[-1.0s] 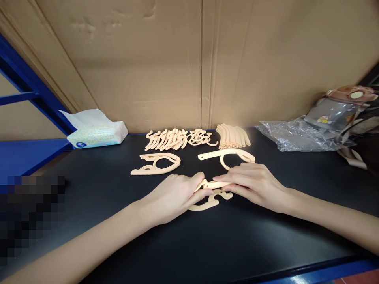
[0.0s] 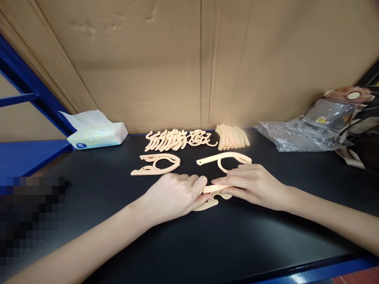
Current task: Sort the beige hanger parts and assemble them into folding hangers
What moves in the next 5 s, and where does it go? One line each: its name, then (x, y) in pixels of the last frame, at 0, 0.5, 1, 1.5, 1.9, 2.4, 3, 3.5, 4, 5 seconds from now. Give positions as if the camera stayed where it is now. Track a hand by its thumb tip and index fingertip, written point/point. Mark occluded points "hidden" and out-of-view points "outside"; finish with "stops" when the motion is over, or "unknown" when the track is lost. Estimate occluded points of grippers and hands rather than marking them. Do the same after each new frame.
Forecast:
beige folding hanger body with hook: (223, 168) (224, 167) (235, 167) (231, 173) (217, 166) (210, 172) (200, 179) (198, 187) (195, 182) (213, 187)
beige notched hanger extension: (202, 181) (203, 173) (205, 165) (208, 172) (198, 172) (200, 160) (191, 162) (199, 160) (214, 163) (212, 164)
beige notched hanger extension: (210, 202) (210, 202) (210, 202) (210, 202) (210, 202) (210, 202) (210, 202) (214, 194) (252, 178) (239, 170)
left hand: (212, 195)/(195, 193) (206, 191)/(194, 191) (191, 182)/(208, 184) (205, 189)/(205, 182) (201, 180)/(204, 168) (204, 167)/(206, 165) (201, 174)/(197, 167) (193, 170)/(197, 151) (214, 170)/(207, 163) (217, 201)/(212, 202)
right hand: (225, 191)/(214, 184) (231, 165)/(226, 164) (234, 155)/(232, 158) (231, 157)/(235, 164) (230, 167)/(226, 168) (222, 196)/(224, 185) (224, 190)/(209, 177) (223, 195)/(218, 192) (238, 165)/(228, 171) (232, 172)/(233, 176)

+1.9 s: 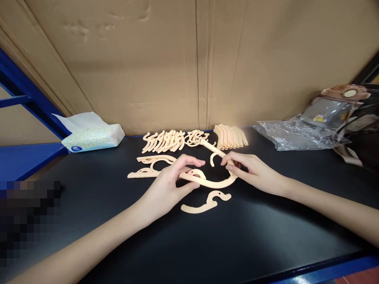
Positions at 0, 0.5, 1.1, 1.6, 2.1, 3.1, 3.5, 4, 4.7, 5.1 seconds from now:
beige folding hanger body with hook: (214, 167) (208, 174) (197, 180) (196, 189) (193, 184) (211, 188) (208, 182) (209, 179) (212, 182) (212, 185)
beige notched hanger extension: (196, 174) (198, 161) (188, 163) (196, 161) (212, 164) (210, 165) hidden hidden hidden hidden
beige notched hanger extension: (210, 204) (210, 204) (210, 204) (213, 196) (250, 178) (237, 170) (226, 173) (232, 172) (231, 180) (231, 184)
left hand: (199, 182)/(201, 170) (202, 168)/(203, 166) (198, 175)/(195, 169) (191, 171)/(194, 152) (212, 171)/(205, 164) (215, 203)/(211, 204) (209, 190)/(203, 198) (208, 185)/(209, 190) (208, 192)/(220, 178) (210, 195)/(216, 191)
right hand: (228, 167)/(224, 169) (220, 198)/(222, 187) (222, 191)/(206, 178) (221, 196)/(216, 194) (237, 166)/(227, 172) (230, 172)/(231, 177) (226, 171)/(229, 182) (224, 179)/(233, 187) (228, 183)/(235, 185) (228, 185)/(236, 186)

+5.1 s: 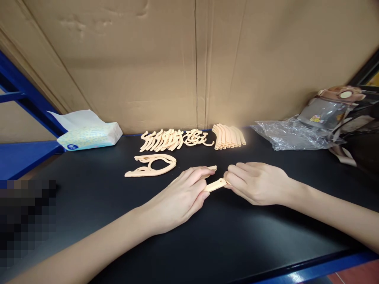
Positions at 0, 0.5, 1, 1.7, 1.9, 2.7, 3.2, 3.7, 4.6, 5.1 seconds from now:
beige folding hanger body with hook: (210, 184) (210, 188) (198, 184) (197, 188) (198, 192) (202, 188) (219, 194) (213, 186) (155, 159) (156, 161)
beige notched hanger extension: hidden hidden (201, 164) hidden hidden (206, 171) (208, 184) (203, 191) hidden hidden
beige notched hanger extension: (229, 183) (231, 191) (231, 191) (217, 186) (213, 201) (212, 184) (223, 182) (205, 178) hidden hidden
left hand: (207, 193)/(214, 191) (207, 197)/(207, 205) (198, 184)/(208, 176) (197, 180)/(200, 172) (198, 178)/(200, 173) (203, 183)/(206, 179) (197, 189)/(211, 172) (213, 212)/(208, 164) (152, 166)/(159, 145) (149, 173)/(159, 147)
right hand: (226, 185)/(234, 185) (228, 191)/(234, 189) (234, 196)/(234, 202) (224, 215)/(219, 202) (224, 222)/(217, 218) (227, 184)/(219, 188) (223, 175)/(219, 171) (225, 204)/(211, 164) (223, 174)/(215, 165) (223, 177)/(216, 168)

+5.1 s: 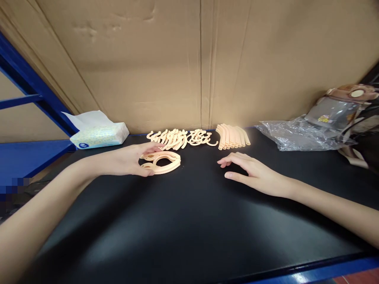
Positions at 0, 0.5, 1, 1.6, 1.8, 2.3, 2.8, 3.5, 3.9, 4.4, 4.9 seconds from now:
beige folding hanger body with hook: (161, 160) (162, 160) (162, 161) (161, 161) (162, 161) (161, 161) (158, 160) (152, 161) stops
pair of curved beige hanger arms: (245, 136) (245, 136) (245, 136) (245, 136) (245, 136) (245, 136) (245, 136) (242, 134) (244, 132) (250, 116) (231, 151)
left hand: (154, 171)/(164, 146) (158, 172)/(167, 151) (156, 173)/(167, 153) (154, 174)/(165, 153) (154, 174)/(166, 152) (154, 173)/(167, 151) (149, 172)/(164, 149) (216, 215)/(226, 194) (214, 212)/(222, 199) stops

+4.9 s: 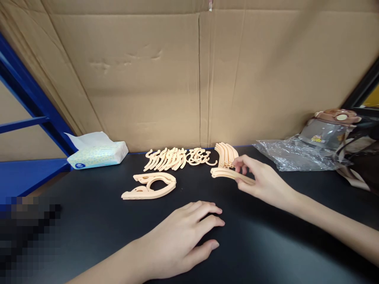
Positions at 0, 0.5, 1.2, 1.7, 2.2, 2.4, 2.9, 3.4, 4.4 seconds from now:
pair of curved beige hanger arms: (232, 174) (226, 187) (225, 188) (225, 189) (224, 189) (224, 189) (225, 189) (229, 189) (228, 191)
left hand: (215, 245)/(227, 230) (215, 244)/(229, 229) (215, 246)/(229, 229) (213, 247)/(227, 228) (214, 246)/(226, 227) (215, 247)/(224, 227) (212, 248)/(223, 226) (216, 255)/(228, 223) unknown
right hand: (241, 179)/(235, 169) (236, 189)/(229, 184) (234, 191)/(226, 186) (233, 191)/(226, 186) (233, 192)/(226, 187) (233, 192)/(225, 187) (233, 192)/(227, 188) stops

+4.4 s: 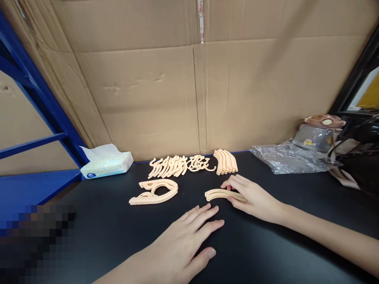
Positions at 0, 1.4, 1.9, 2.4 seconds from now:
right hand: (231, 198)/(224, 194) (226, 198)/(221, 193) (224, 199)/(219, 192) (222, 201)/(219, 193)

